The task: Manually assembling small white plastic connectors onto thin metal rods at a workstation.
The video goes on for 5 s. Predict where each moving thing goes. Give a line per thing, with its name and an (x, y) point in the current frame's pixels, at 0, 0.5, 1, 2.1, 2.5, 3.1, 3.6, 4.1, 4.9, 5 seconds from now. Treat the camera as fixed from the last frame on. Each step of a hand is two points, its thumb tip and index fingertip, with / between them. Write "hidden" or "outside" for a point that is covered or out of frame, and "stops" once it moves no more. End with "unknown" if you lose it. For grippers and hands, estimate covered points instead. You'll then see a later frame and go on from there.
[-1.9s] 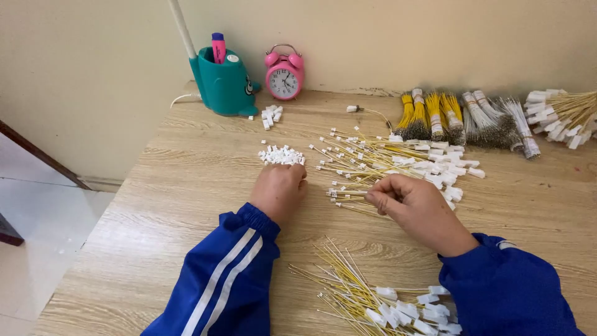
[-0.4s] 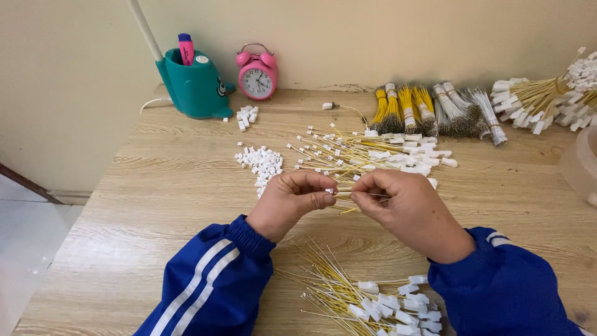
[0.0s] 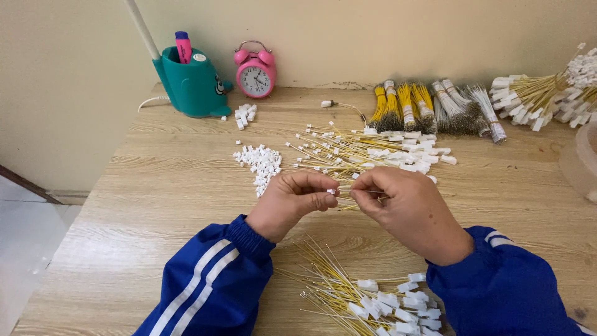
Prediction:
left hand: (339, 200)/(338, 183) (336, 198)/(337, 183) (337, 199)/(339, 182) (325, 187)/(327, 177) (328, 189)/(330, 180) stops
right hand: (357, 189)/(355, 189) (360, 191)/(358, 194) (359, 192)/(354, 196) (351, 201)/(349, 207) (353, 192)/(359, 193) (354, 189)/(359, 192) stops

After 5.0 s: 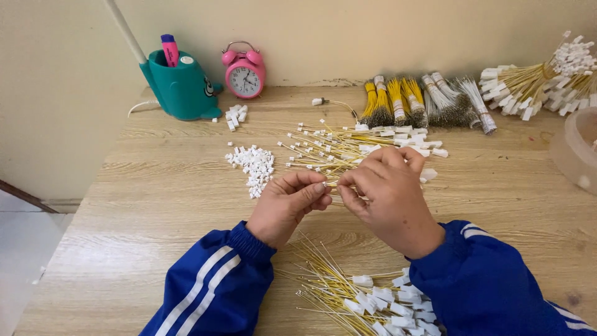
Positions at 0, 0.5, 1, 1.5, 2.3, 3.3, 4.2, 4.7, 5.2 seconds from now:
yellow and white wire pair with white plug: (373, 180) (372, 181) (371, 183) (357, 207) (350, 206) stops
small white plastic connector: (325, 185) (326, 185) (323, 187) (321, 201) (313, 205) stops
yellow and white wire pair with white plug: hidden hidden hidden (372, 276) (368, 245) (380, 230) (367, 217) (363, 222) (364, 211)
left hand: (322, 186)/(325, 178) (323, 185)/(325, 178) (323, 188)/(322, 181) (319, 200)/(322, 195) (370, 313)/(372, 279) (361, 298)/(350, 260) (316, 214)/(325, 211) (316, 220)/(320, 209) (327, 223)/(328, 210)
right hand: (344, 182)/(345, 189) (341, 180)/(344, 188) (342, 190)/(338, 184) (415, 272)/(410, 261) (412, 237)/(412, 232) (426, 227)/(426, 222) (414, 224)/(414, 216) (406, 232)/(401, 222) (339, 219)/(337, 225)

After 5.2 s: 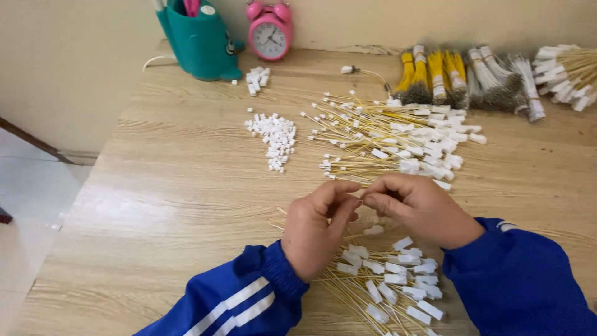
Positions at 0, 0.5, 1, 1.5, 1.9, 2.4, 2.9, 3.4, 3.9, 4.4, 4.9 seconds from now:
yellow and white wire pair with white plug: (396, 194) (405, 186) (408, 188) (409, 185) (408, 189) (411, 191) (412, 190) (408, 192) (406, 191) (397, 186) (404, 173)
small white plastic connector: hidden hidden hidden (349, 176) (352, 184) (354, 186) (355, 187) (354, 186) (356, 185) (346, 178) (352, 181)
left hand: (356, 203)/(359, 190) (292, 143)/(294, 142) (294, 151)/(292, 149) (353, 179)/(352, 167) (353, 187)/(355, 175) (355, 189)/(356, 177) (355, 189)/(356, 179) (354, 188)/(355, 179) (354, 187)/(356, 177) (341, 182)/(345, 172) (347, 185)/(349, 176)
right hand: (367, 199)/(364, 205) (379, 183)/(378, 188) (380, 185)/(378, 189) (387, 183)/(384, 186) (385, 184)/(386, 189) (384, 184)/(384, 188) (385, 183)/(385, 191) (381, 186)/(382, 196) (380, 182)/(380, 190) (377, 210)/(373, 209) (373, 186)/(375, 186)

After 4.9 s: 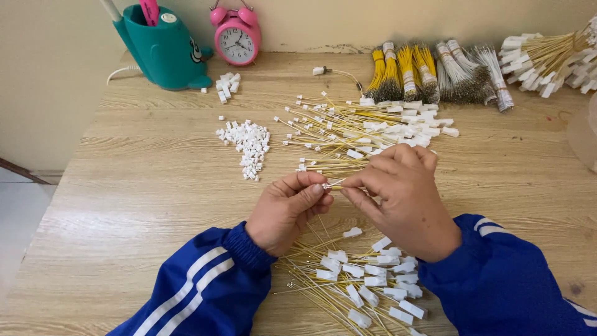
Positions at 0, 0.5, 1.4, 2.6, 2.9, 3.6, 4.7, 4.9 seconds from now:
yellow and white wire pair with white plug: (375, 175) (381, 173) (380, 172) (379, 172) (379, 171) (382, 175) (385, 179) (388, 178)

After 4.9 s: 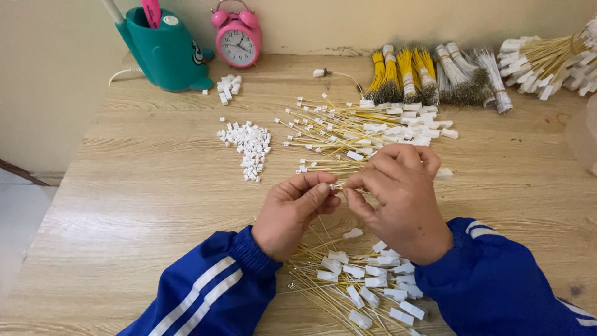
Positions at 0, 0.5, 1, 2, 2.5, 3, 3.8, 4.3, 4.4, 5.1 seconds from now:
yellow and white wire pair with white plug: (388, 178) (374, 181) (381, 173) (383, 171) (383, 172) (382, 175) (384, 179) stops
right hand: (349, 184)/(350, 191) (361, 190)/(367, 192) (351, 186)/(353, 195) (351, 185)/(352, 193) (349, 187)/(353, 195) stops

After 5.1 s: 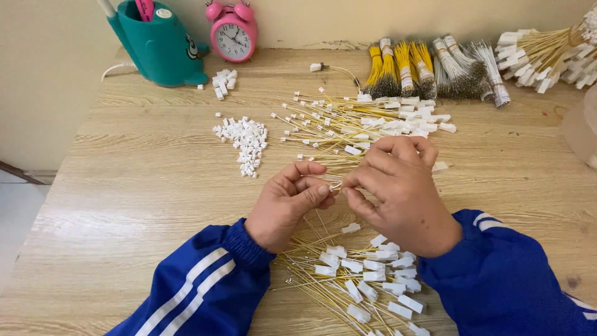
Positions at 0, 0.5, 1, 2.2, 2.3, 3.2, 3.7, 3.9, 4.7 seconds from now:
yellow and white wire pair with white plug: (384, 175) (379, 170) (378, 172) (355, 190) (355, 190) (355, 190) (355, 190) (355, 190) hidden
small white plastic connector: (331, 188) (328, 182) (327, 176) hidden hidden hidden (314, 189) (314, 189) hidden
yellow and white wire pair with white plug: hidden hidden hidden (347, 182) (349, 179) (353, 194) (346, 185) stops
left hand: (324, 190)/(322, 172) (320, 184)/(317, 162) (324, 177)/(320, 158) (317, 212)/(322, 179) (310, 208)/(315, 174) (315, 193)/(321, 188) (302, 188)/(300, 194) (297, 185)/(295, 188) (310, 188)/(309, 190)
right hand: (346, 185)/(348, 191) (342, 187)/(344, 186) (337, 181)/(339, 181) (397, 179)/(403, 173) (402, 172)/(406, 169) (379, 189)/(378, 187) (389, 183)/(392, 179) (389, 182)/(393, 178) (328, 187)/(326, 193)

